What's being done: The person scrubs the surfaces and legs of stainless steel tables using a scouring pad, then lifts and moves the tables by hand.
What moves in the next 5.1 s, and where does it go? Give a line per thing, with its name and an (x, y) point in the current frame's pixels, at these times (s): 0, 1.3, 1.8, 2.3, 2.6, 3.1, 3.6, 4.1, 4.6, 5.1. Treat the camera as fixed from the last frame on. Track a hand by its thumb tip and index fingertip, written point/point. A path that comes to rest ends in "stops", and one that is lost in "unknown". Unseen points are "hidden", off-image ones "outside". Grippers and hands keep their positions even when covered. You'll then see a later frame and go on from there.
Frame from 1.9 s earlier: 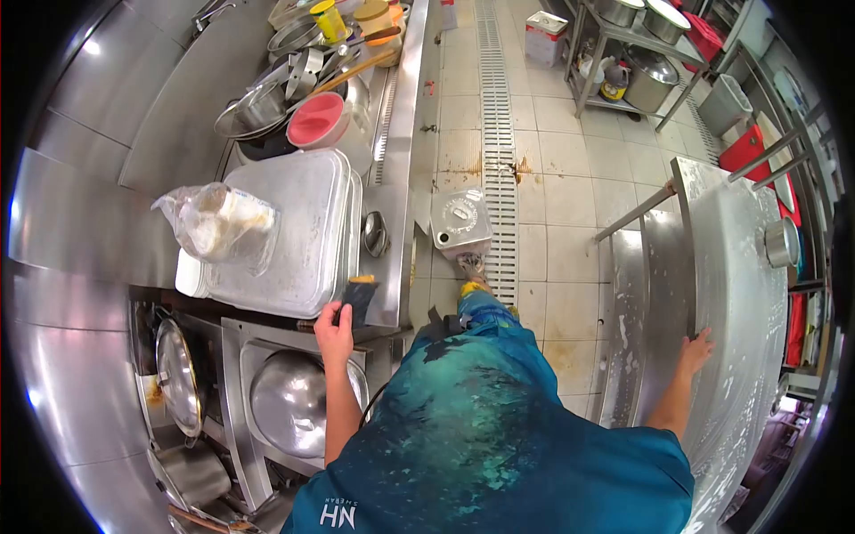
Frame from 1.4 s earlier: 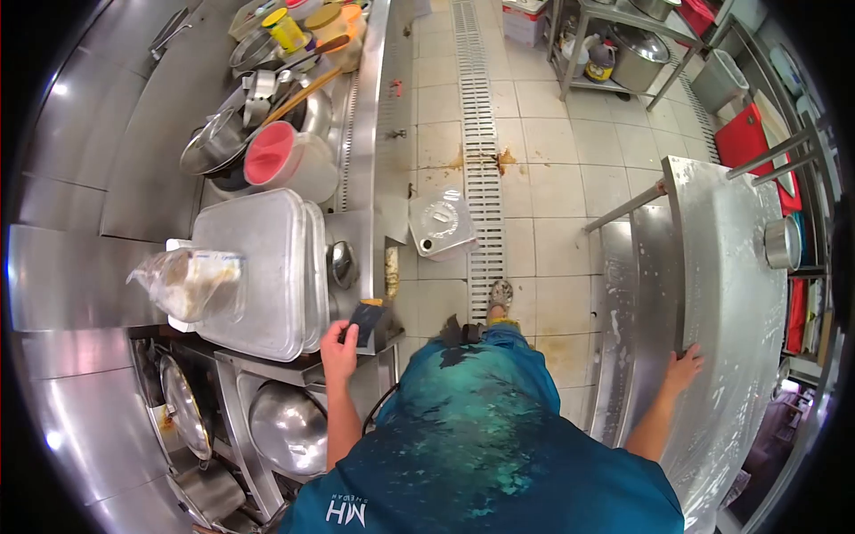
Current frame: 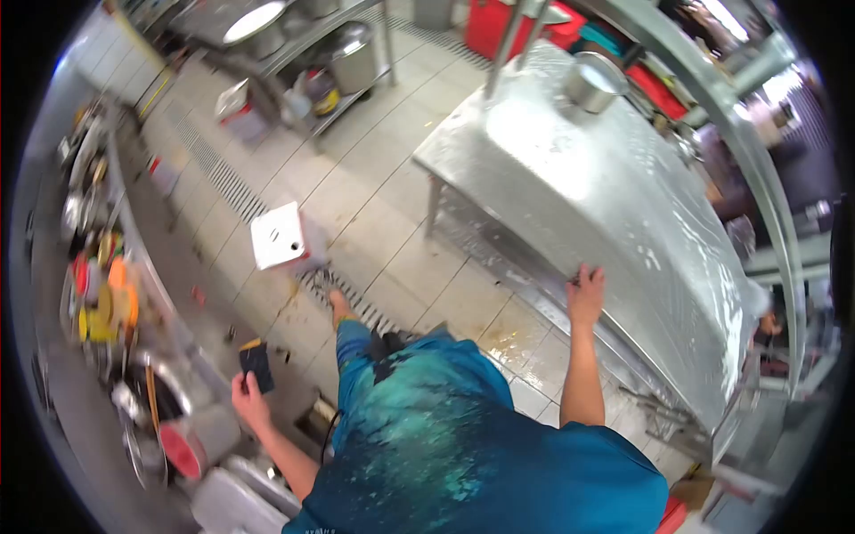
black and yellow scouring pad: (255, 366) hidden (422, 91) (532, 328) (480, 435) (310, 422) (243, 372) (305, 432) (420, 502) outside
small steel pot of soapy water: (593, 83) hidden (523, 156) (521, 316) (482, 409) (308, 419) (239, 368) (301, 434) (425, 510) outside

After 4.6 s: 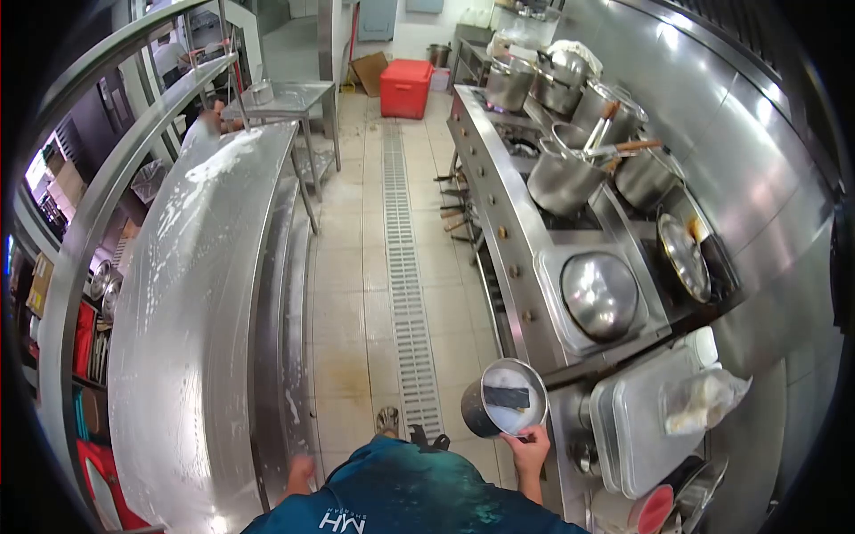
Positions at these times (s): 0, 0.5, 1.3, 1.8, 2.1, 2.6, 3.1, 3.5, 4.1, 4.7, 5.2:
black and yellow scouring pad: (506, 396) (492, 273) (497, 143) (510, 140) (510, 138) hidden hidden hidden hidden hidden hidden
small steel pot of soapy water: (506, 399) (493, 276) (499, 144) (512, 141) (511, 140) hidden hidden hidden hidden hidden hidden
left hand: (313, 465)/(312, 469) (319, 295)/(318, 297) (316, 269)/(317, 275) (310, 202)/(310, 207) (338, 240)/(339, 245) (330, 248)/(331, 255) (470, 389)/(471, 386) (440, 483)/(437, 484) (481, 516)/(481, 510) outside unknown
right hand: (503, 434)/(521, 434) (494, 306)/(510, 306) (492, 157)/(504, 161) (504, 152)/(513, 155) (504, 150)/(516, 151) (424, 105)/(427, 91) (343, 173)/(330, 159) (304, 360)/(276, 358) (248, 525)/(229, 520) outside outside

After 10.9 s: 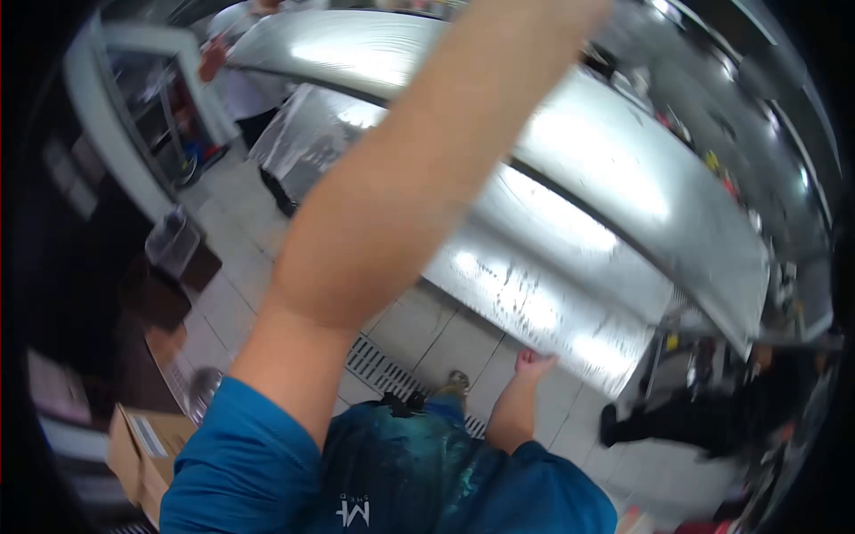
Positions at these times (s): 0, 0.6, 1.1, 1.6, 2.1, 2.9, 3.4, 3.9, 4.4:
long stainless steel table with overhead shelves: (481, 234) (353, 194) (390, 158) (586, 227) (676, 304) (712, 235) (682, 178) (651, 157) (646, 147)
right hand: (565, 356)/(553, 340) (710, 74)/(681, 44) (733, 70)/(708, 48) (611, 328)/(589, 321) (625, 332)/(617, 339) (658, 303)/(651, 307) (653, 207)/(641, 208) (634, 208)/(634, 213) (639, 199)/(643, 202)

